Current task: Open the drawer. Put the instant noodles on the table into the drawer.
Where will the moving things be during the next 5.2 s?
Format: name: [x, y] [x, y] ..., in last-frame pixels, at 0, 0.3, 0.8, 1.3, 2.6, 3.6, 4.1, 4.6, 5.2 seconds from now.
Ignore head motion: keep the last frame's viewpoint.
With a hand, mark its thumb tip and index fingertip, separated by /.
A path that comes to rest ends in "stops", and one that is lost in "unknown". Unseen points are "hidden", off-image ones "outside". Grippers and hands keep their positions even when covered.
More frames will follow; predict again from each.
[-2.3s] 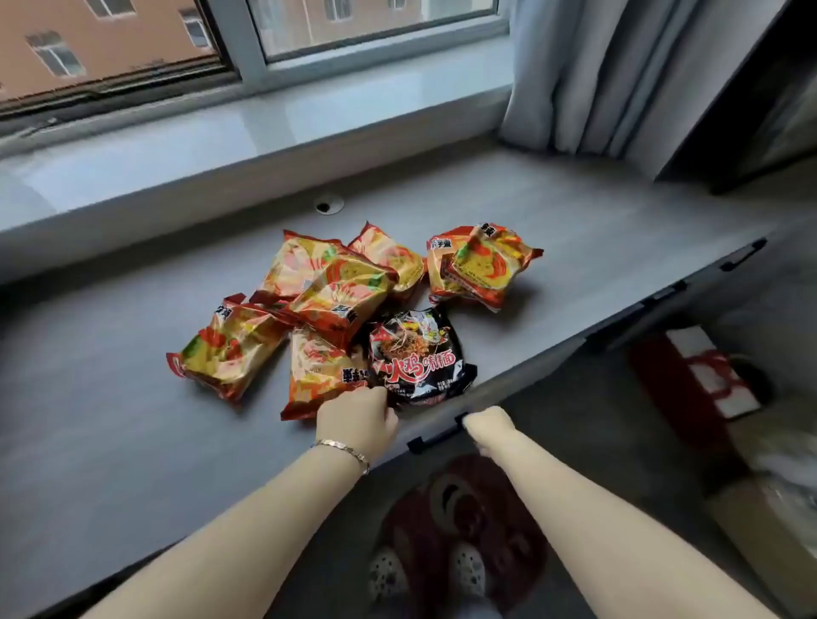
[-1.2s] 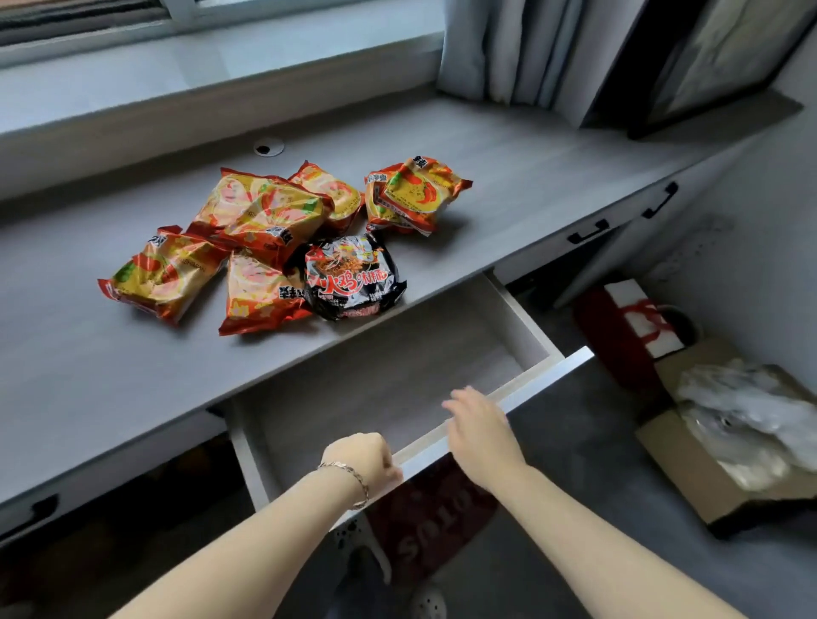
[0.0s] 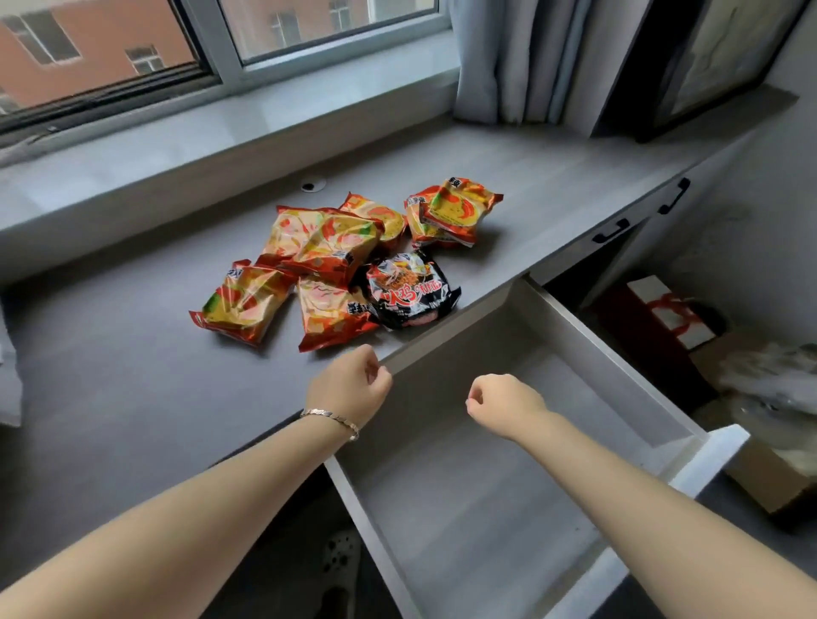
black instant noodle packet: [407, 287] [414, 286] [423, 300] [516, 398] [552, 502] stops
orange instant noodle packet: [243, 304] [241, 298] [253, 299] [410, 380] [390, 474] stops
orange instant noodle packet: [333, 313] [333, 313] [333, 313] [333, 313] [327, 324] [492, 459] [493, 468] stops
orange instant noodle packet: [337, 245] [337, 245] [337, 245] [337, 245] [345, 252] [416, 411] [400, 416] stops
orange instant noodle packet: [294, 236] [294, 236] [294, 236] [294, 236] [294, 236] [294, 236] [294, 236] [299, 231] [452, 338]
orange instant noodle packet: [461, 208] [461, 208] [461, 208] [461, 208] [461, 208] [461, 208] [461, 208] [454, 198] [518, 383]
left hand: [382, 362]/[375, 371] [287, 300]/[251, 269] [274, 291]/[242, 253] [431, 373]/[405, 329] [361, 262]/[328, 227] [420, 451]/[418, 401] [349, 246]/[332, 217] [322, 247]/[293, 218] [444, 381]/[460, 333]
right hand: [475, 399]/[473, 402] [374, 289]/[392, 271] [363, 301]/[422, 253] [450, 387]/[512, 329] [299, 307]/[369, 276] [495, 428]/[524, 421] [423, 253]/[431, 245] [426, 207]/[454, 211] [483, 402]/[534, 398]

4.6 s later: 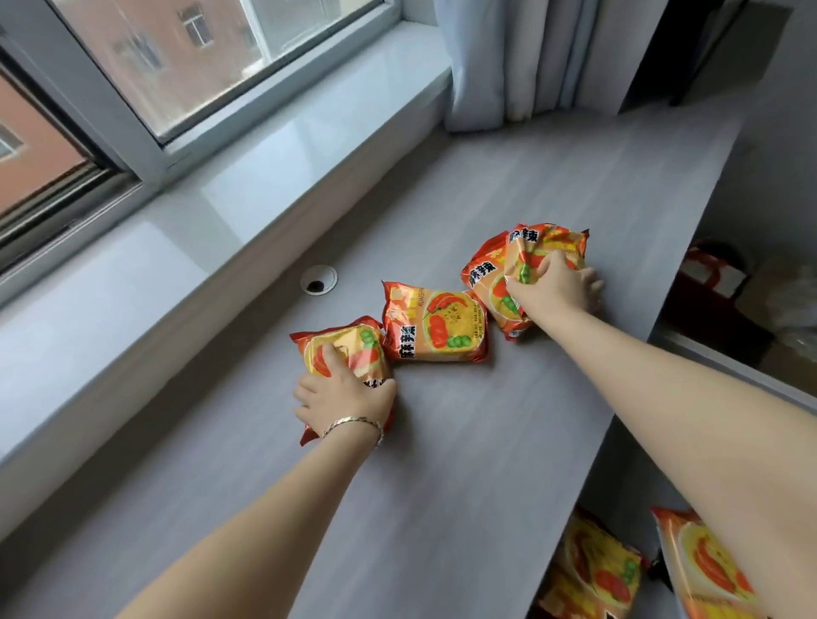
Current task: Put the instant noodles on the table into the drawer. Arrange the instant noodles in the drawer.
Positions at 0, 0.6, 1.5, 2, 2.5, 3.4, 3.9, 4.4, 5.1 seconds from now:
orange instant noodle packet: [345, 370] [695, 506] [642, 530] stops
orange instant noodle packet: [435, 324] [435, 324] [435, 324] [438, 322] [507, 336] outside [710, 559] [693, 547] outside
orange instant noodle packet: [549, 262] [759, 510] outside stops
orange instant noodle packet: [495, 283] [495, 283] [495, 283] [510, 283] [613, 329] outside stops
left hand: [385, 382]/[325, 350] [736, 598]/[675, 477] [593, 391]/[577, 363] [489, 324]/[425, 296] [558, 346]/[501, 297] outside/[733, 542] outside/[538, 603] outside/[555, 584] [547, 606]/[511, 543]
right hand: [507, 281]/[542, 273] [712, 543]/[763, 506] [689, 412]/[673, 402] [486, 314]/[523, 257] [594, 365]/[644, 299] [765, 608]/[734, 559] [737, 551]/[736, 544] [720, 545]/[721, 559] outside

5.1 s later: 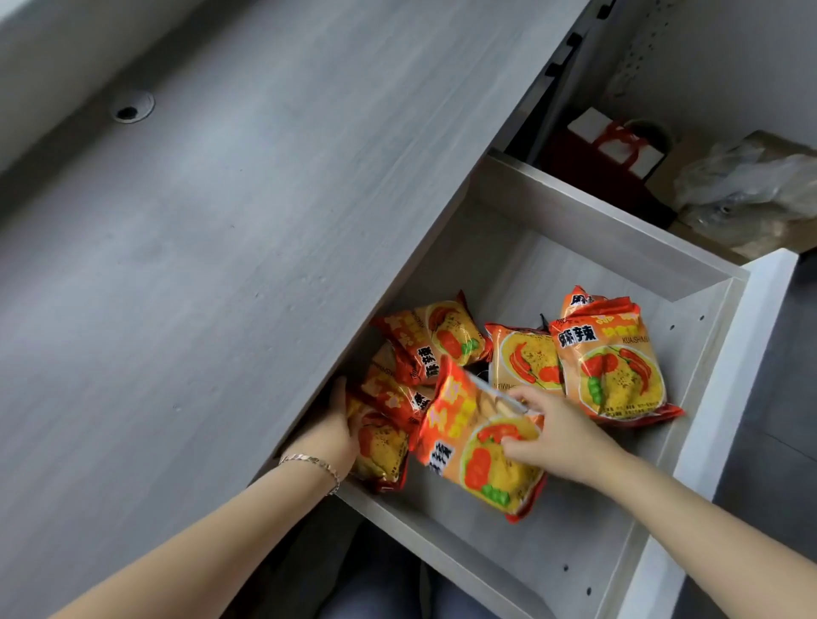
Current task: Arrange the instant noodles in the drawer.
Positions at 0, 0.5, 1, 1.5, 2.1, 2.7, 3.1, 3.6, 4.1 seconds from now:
orange instant noodle packet: [396, 389] [396, 389] [388, 343] [403, 356] [392, 350] [410, 409] [388, 430] [359, 435] [368, 428]
orange instant noodle packet: [434, 338] [434, 338] [434, 338] [434, 338] [434, 338] [434, 338] [434, 338] [434, 338] [436, 314]
orange instant noodle packet: [481, 440] [451, 487] [456, 482] [454, 488] stops
left hand: [360, 407]/[338, 362] [377, 430]/[358, 381] [380, 437]/[362, 381] [387, 451]/[398, 398] [363, 428]/[379, 376] [393, 388]/[391, 385] [372, 399]/[366, 372] [349, 447]/[355, 380] [368, 446]/[386, 377]
right hand: [499, 445]/[494, 421] [465, 463]/[471, 439] [407, 373]/[420, 362] [434, 462]/[454, 440] [414, 383]/[422, 352] [412, 408]/[413, 383] [411, 423]/[413, 407] [370, 398]/[387, 403] [431, 345]/[465, 288]

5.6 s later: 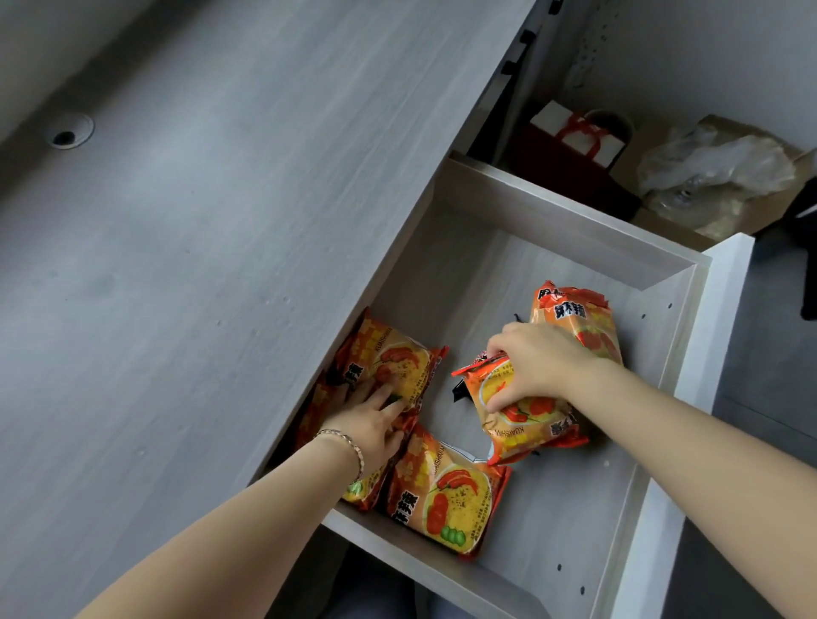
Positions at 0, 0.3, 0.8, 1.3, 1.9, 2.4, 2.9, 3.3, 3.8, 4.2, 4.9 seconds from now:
black instant noodle packet: [466, 388] [466, 388] [466, 388] [466, 388] [466, 388] [466, 388] [466, 388] [521, 392] [537, 380] [503, 347] [489, 307]
orange instant noodle packet: [521, 406] [468, 430] [448, 506] [442, 503] [446, 498] stops
orange instant noodle packet: [582, 329] [582, 329] [582, 329] [582, 329] [563, 324] [379, 362] [377, 368] [386, 365] [394, 363] stops
left hand: [403, 424]/[409, 393] [406, 427]/[406, 386] [445, 495]/[457, 436] [445, 504]/[436, 435] [435, 445]/[434, 405] [361, 420]/[335, 361] [360, 423]/[396, 356] [412, 404]/[406, 351] [416, 403]/[411, 352] [488, 296]/[470, 328] [454, 290]/[439, 280]
right hand: [477, 400]/[483, 347] [474, 418]/[485, 395] [455, 487]/[458, 459] [468, 464]/[472, 453] [524, 358]/[594, 310] [376, 373]/[393, 327] [403, 355]/[404, 344] [483, 409]/[481, 348] [527, 414]/[526, 393] [500, 333]/[519, 346] [500, 307]/[495, 305]

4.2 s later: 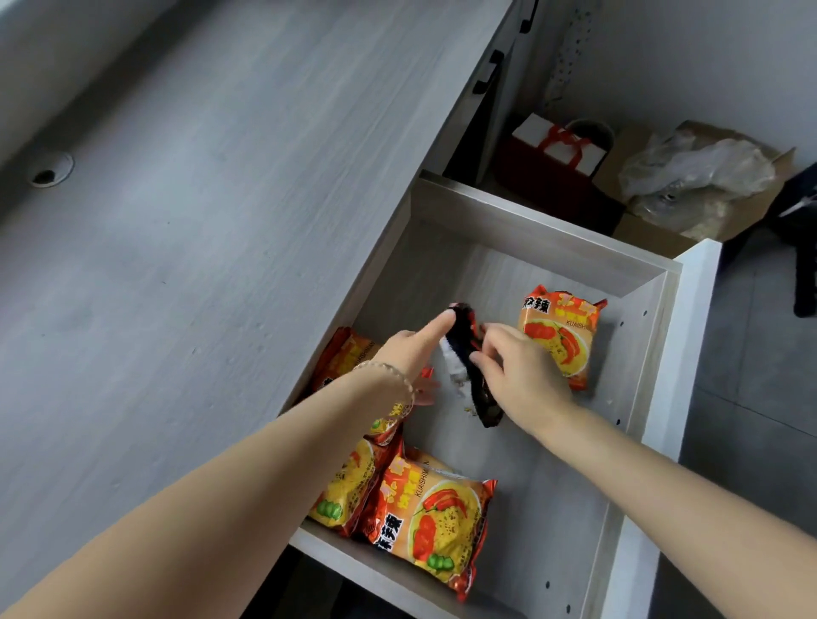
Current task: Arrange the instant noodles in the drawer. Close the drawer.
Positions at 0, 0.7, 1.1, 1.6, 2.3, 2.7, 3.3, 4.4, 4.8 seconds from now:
gray wooden drawer: [479, 408] [479, 408] [479, 408] [479, 408] [479, 408] [479, 408] [479, 408] [512, 410] [450, 371]
black instant noodle packet: [472, 364] [456, 320] [394, 302] [395, 302] [406, 303] stops
orange instant noodle packet: [559, 334] [559, 334] [559, 334] [559, 334] [474, 414] [460, 434] [447, 428] [496, 441] [496, 441]
orange instant noodle packet: [364, 383] [364, 383] [368, 379] [368, 373] [375, 375] [371, 381] [364, 381] [470, 416] [470, 416]
left hand: [457, 313]/[445, 345] [426, 308]/[412, 298] [386, 396]/[385, 356] [379, 399]/[380, 358] [386, 398]/[382, 353] [386, 397]/[383, 353] [377, 396]/[379, 354] [660, 461]/[631, 443] [532, 403]/[513, 406]
right hand: [473, 348]/[490, 361] [475, 323]/[471, 319] [423, 298]/[457, 295] [438, 311]/[455, 305] [473, 458]/[484, 371] [476, 403]/[522, 400] [454, 421]/[472, 430] [696, 370]/[686, 342] [573, 350]/[562, 317]

